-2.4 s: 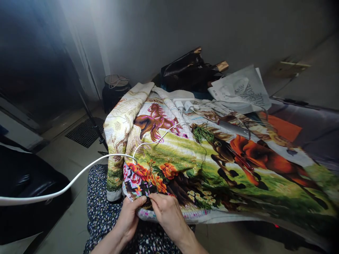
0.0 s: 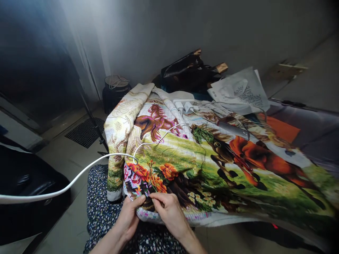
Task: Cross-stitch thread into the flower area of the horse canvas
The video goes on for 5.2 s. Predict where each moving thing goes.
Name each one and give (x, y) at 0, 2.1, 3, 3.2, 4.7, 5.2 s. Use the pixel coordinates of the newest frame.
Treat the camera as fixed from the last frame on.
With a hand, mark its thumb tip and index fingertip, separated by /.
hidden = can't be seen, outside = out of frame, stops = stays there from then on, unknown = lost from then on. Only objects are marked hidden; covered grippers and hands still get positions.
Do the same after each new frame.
needle with green thread: (148, 196) (180, 188) (149, 196) (149, 196) (148, 193) (161, 194)
right hand: (155, 198)/(146, 196) (180, 189)/(175, 190) (155, 199)/(146, 198) (154, 200)/(146, 201) (155, 195)/(146, 193) unknown

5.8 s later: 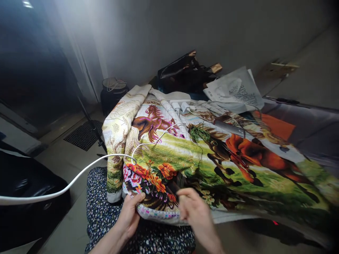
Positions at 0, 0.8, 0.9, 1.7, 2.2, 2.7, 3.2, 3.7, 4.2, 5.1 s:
needle with green thread: (176, 194) (148, 196) (148, 196) (147, 195) (147, 195) (149, 182) (223, 183) (148, 195) stops
right hand: (186, 194)/(180, 196) (153, 197)/(146, 196) (153, 197)/(146, 196) (151, 194)/(145, 195) (151, 195)/(146, 198) (160, 188)/(155, 194) (244, 173)/(238, 180) (153, 196)/(146, 197) stops

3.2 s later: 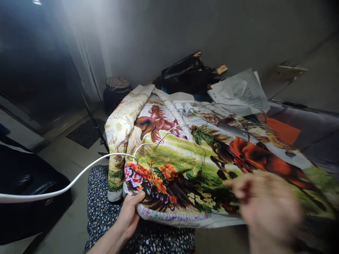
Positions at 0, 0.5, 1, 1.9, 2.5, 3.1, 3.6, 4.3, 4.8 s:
needle with green thread: (227, 186) (149, 195) (149, 195) (147, 196) (147, 196) (147, 197) (147, 197) (147, 198) (147, 201)
left hand: (145, 192)/(142, 180) (145, 192)/(143, 181) (145, 192)/(143, 182) (145, 192)/(144, 184) (146, 193)/(146, 189) (145, 193)/(146, 185) (145, 193)/(145, 183) (144, 193)/(143, 192) (147, 191)/(143, 196)
right hand: (248, 176)/(242, 183) (154, 196)/(147, 197) (154, 198)/(147, 197) (153, 197)/(146, 197) (151, 195)/(147, 200) (152, 197)/(146, 198) (152, 196)/(146, 199) (153, 198)/(146, 200) (148, 199)/(147, 202)

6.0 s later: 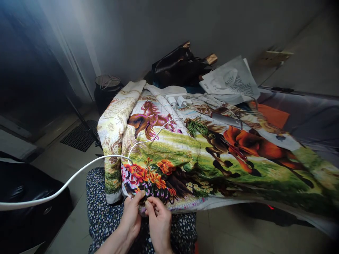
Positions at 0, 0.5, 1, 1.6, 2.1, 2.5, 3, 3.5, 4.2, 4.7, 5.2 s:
needle with green thread: (146, 200) (145, 199) (145, 199) (145, 199) (147, 195) (147, 194) (146, 195) (146, 196) (144, 191) (166, 195) (197, 200)
left hand: (146, 190)/(142, 191) (146, 191)/(142, 194) (146, 191)/(141, 194) (145, 190)/(142, 193) (144, 191)/(141, 181) (144, 191)/(142, 180) (144, 192)/(142, 181) (145, 193)/(142, 182) (147, 195)/(144, 182) (145, 192)/(143, 182) (144, 194)/(141, 181)
right hand: (148, 201)/(144, 202) (148, 200)/(145, 203) (148, 200)/(145, 203) (148, 200)/(145, 202) (152, 194)/(147, 198) (151, 192)/(147, 198) (150, 192)/(147, 199) (150, 194)/(147, 202) (151, 194)/(142, 193) unknown

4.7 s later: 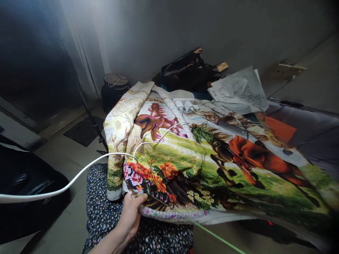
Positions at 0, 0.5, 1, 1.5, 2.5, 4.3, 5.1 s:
needle with green thread: (169, 197) (201, 206) (149, 195) (149, 196) (148, 196) (235, 177) (149, 194)

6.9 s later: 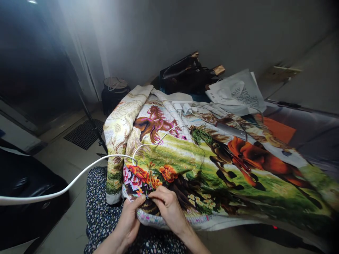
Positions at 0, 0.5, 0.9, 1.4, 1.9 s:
right hand: (154, 195)/(147, 199) (161, 199)/(156, 205) unknown

